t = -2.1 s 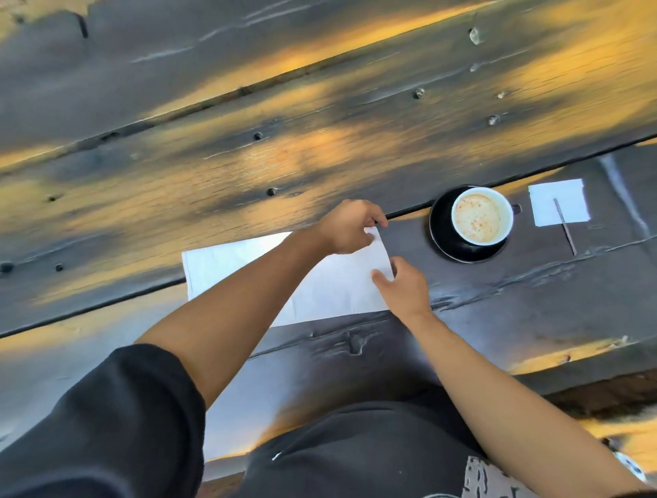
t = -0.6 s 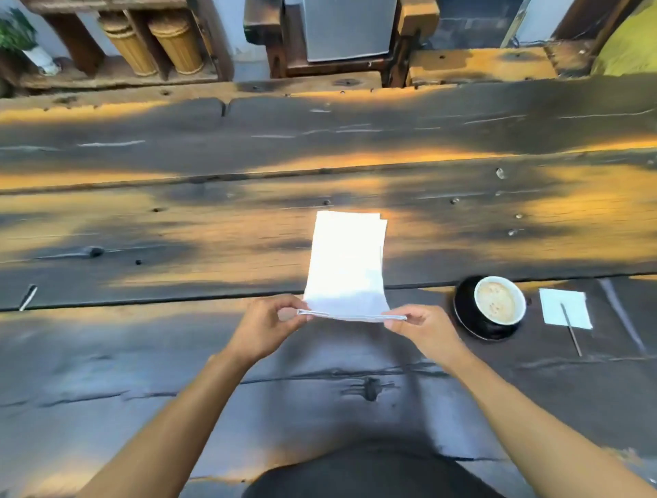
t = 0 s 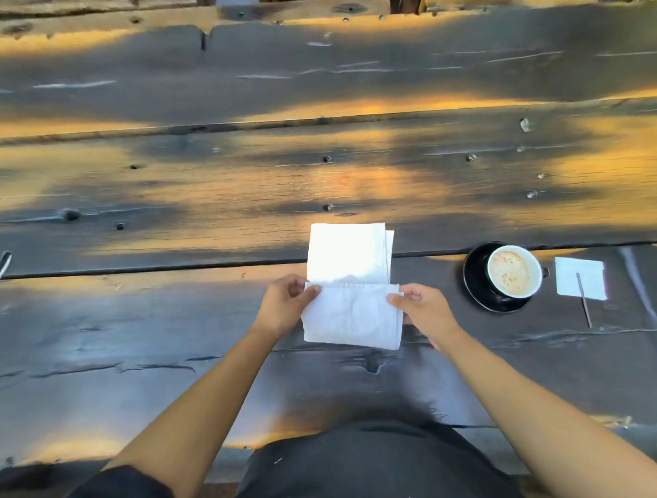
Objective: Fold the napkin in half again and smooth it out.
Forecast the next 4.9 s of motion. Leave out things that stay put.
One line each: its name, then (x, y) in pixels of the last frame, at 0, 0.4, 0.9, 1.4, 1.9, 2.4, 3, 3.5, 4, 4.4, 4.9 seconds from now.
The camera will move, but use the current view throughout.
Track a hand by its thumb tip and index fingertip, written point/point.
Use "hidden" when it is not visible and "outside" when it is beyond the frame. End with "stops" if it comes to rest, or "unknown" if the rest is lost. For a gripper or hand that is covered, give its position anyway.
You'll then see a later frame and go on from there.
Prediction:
large white napkin: (351, 287) (350, 268) (349, 264) (356, 270) stops
left hand: (318, 287)/(311, 296) (318, 226)/(312, 237) (321, 230)/(318, 220) (326, 231)/(313, 229) (322, 225)/(309, 219) (321, 248)/(322, 226) (328, 250)/(322, 223) (326, 250)/(322, 224) (328, 252)/(324, 225) (333, 272)/(328, 244) (329, 298)/(324, 267)
right hand: (388, 299)/(391, 300) (383, 233)/(386, 234) (381, 227)/(385, 220) (387, 230)/(389, 224) (390, 234)/(392, 231) (327, 242)/(329, 223) (364, 249)/(383, 222) (343, 242)/(359, 219) (371, 261)/(389, 238) (374, 259)/(393, 238) (339, 288)/(355, 260)

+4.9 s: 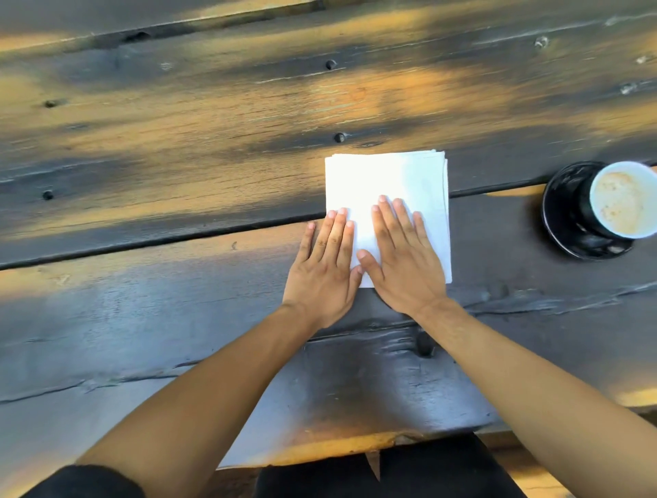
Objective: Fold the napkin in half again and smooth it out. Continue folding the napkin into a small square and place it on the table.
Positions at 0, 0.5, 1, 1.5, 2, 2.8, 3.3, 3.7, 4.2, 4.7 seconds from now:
large white napkin: (387, 219) (389, 220) (387, 220) (389, 219) (390, 221) (381, 238) (375, 266) (374, 258) (369, 252) (366, 249)
left hand: (356, 263)/(344, 222) (358, 262)/(345, 220) (359, 263)/(345, 221) (358, 263)/(343, 222) (360, 276)/(348, 231) (343, 296)/(336, 297) (336, 294)/(321, 299) (318, 276)/(322, 291) (309, 256)/(315, 269) (308, 259)/(296, 260)
right hand: (369, 249)/(386, 208) (374, 221)/(400, 186) (401, 229)/(425, 191) (385, 212)/(390, 174) (418, 260)/(423, 236) (447, 281)/(439, 271) (437, 306)/(441, 300) (431, 258)/(440, 261) (420, 219)/(419, 231) (418, 223)/(417, 209)

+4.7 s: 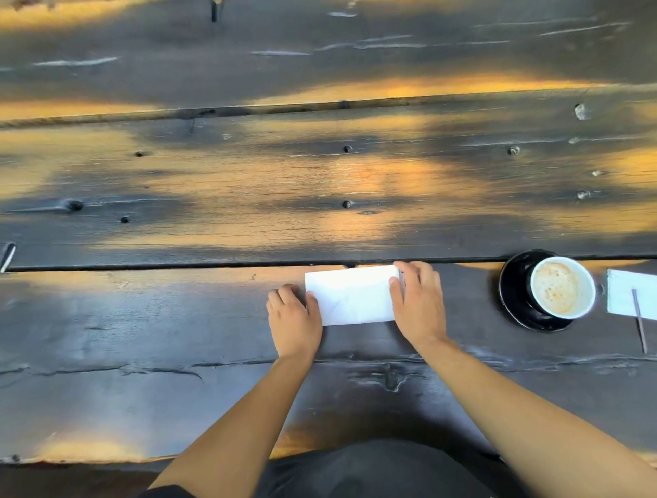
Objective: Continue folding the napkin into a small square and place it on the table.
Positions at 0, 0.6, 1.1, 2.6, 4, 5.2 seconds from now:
large white napkin: (353, 295) (358, 291) (360, 290) (364, 291) (355, 306) (346, 306)
left hand: (307, 296)/(298, 296) (369, 300)/(365, 269) (381, 298)/(375, 263) (314, 302)/(296, 288) (339, 303)/(350, 300) (329, 298)/(326, 269)
right hand: (396, 281)/(397, 269) (385, 292)/(390, 262) (385, 280)/(387, 249) (404, 285)/(428, 266) (371, 313)/(369, 284) (342, 304)/(346, 273)

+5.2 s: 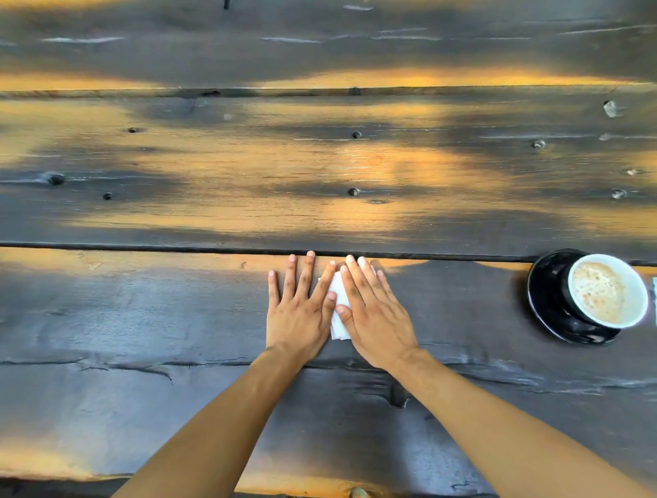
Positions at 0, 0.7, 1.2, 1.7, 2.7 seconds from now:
large white napkin: (347, 304) (344, 304) (347, 302) (369, 333) (472, 295)
left hand: (328, 293)/(327, 260) (314, 302)/(309, 268) (325, 296)/(308, 297) (357, 331)/(351, 334) (453, 296)/(442, 289)
right hand: (343, 300)/(349, 266) (330, 304)/(329, 267) (378, 303)/(393, 279) (396, 332)/(396, 337) (499, 318)/(496, 291)

